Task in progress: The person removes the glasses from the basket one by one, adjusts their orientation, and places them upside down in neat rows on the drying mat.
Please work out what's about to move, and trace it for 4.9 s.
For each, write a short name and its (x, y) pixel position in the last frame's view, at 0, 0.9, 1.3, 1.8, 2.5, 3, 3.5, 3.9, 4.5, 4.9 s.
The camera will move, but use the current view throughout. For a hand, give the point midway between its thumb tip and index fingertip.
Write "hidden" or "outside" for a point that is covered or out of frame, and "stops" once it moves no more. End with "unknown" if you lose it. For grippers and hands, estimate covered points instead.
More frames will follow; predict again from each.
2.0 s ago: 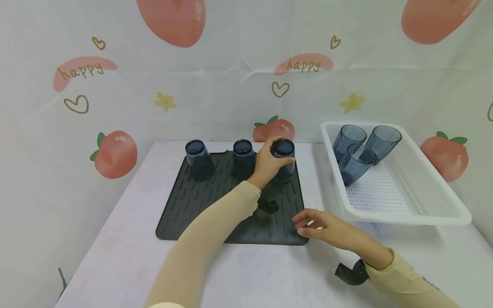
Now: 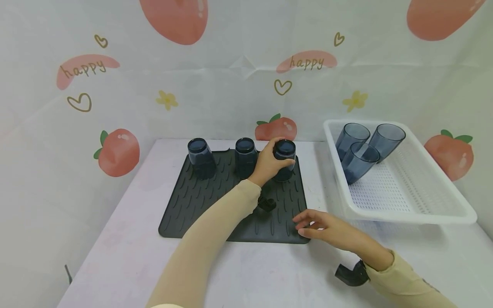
right hand: (294, 229) (298, 221) (310, 202) (341, 171) (359, 146) (366, 134) (361, 137) (354, 142) (352, 145) (356, 142)

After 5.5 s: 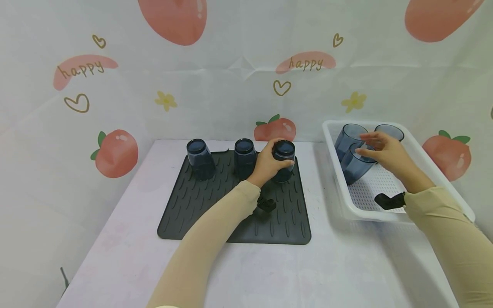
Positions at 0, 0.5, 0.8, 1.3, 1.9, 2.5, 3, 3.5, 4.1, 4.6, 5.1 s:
blue translucent glass: (357, 164) (357, 164) (357, 164) (358, 164) (357, 164) (358, 165) (358, 165) (362, 171) (371, 163) (379, 159) (379, 154)
right hand: (358, 143) (355, 147) (355, 147) (353, 151) (353, 152) (353, 153) (354, 154) (359, 159) (373, 150) (385, 145) (390, 142)

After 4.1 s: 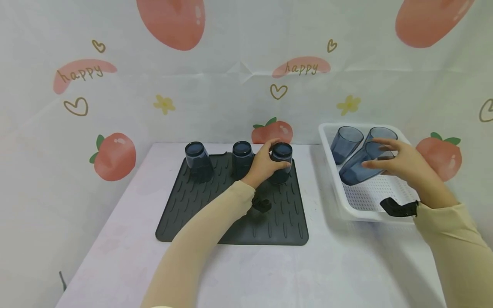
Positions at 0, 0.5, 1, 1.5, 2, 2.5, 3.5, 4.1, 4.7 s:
blue translucent glass: (365, 163) (372, 159) (371, 154) (352, 156) (329, 165) (311, 178) (293, 192) (288, 195) (287, 197)
left hand: (283, 151) (279, 150) (273, 159) (267, 166) (263, 174) (264, 182) (276, 198) stops
right hand: (367, 151) (379, 146) (383, 144) (367, 149) (343, 159) (325, 170) (305, 184) (301, 187) (303, 193)

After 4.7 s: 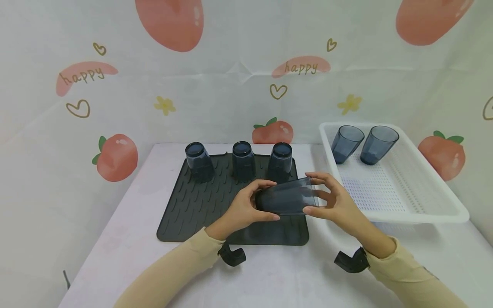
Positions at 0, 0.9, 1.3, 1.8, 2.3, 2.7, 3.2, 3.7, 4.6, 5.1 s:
blue translucent glass: (287, 197) (274, 201) (268, 200) (258, 199) (239, 196) (220, 194) (201, 194) (186, 190) (190, 195) (191, 195)
left hand: (275, 202) (266, 190) (263, 189) (255, 188) (235, 184) (216, 183) (196, 182) (179, 177) (185, 182) (187, 182)
right hand: (302, 193) (302, 198) (306, 201) (303, 209) (299, 214) stops

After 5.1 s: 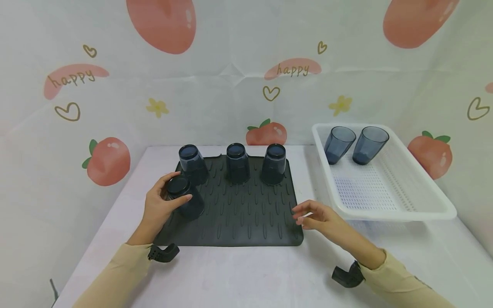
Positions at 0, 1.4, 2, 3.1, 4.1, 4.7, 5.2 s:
right hand: (295, 217) (291, 218) (291, 215) (313, 170) (354, 111) (369, 109) (376, 115)

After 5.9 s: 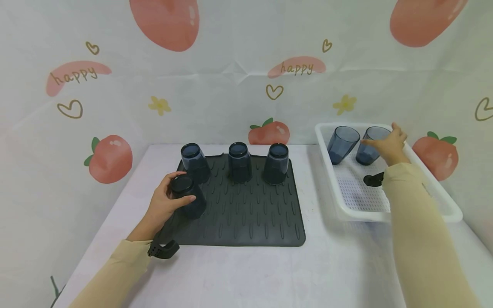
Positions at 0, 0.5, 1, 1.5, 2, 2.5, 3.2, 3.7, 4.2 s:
blue translucent glass: (372, 145) (374, 145) (374, 145) (373, 145) (372, 146) (373, 151) (374, 159) stops
right hand: (379, 130) (383, 135) (382, 135) (380, 134) (378, 135) (377, 138) (377, 146) stops

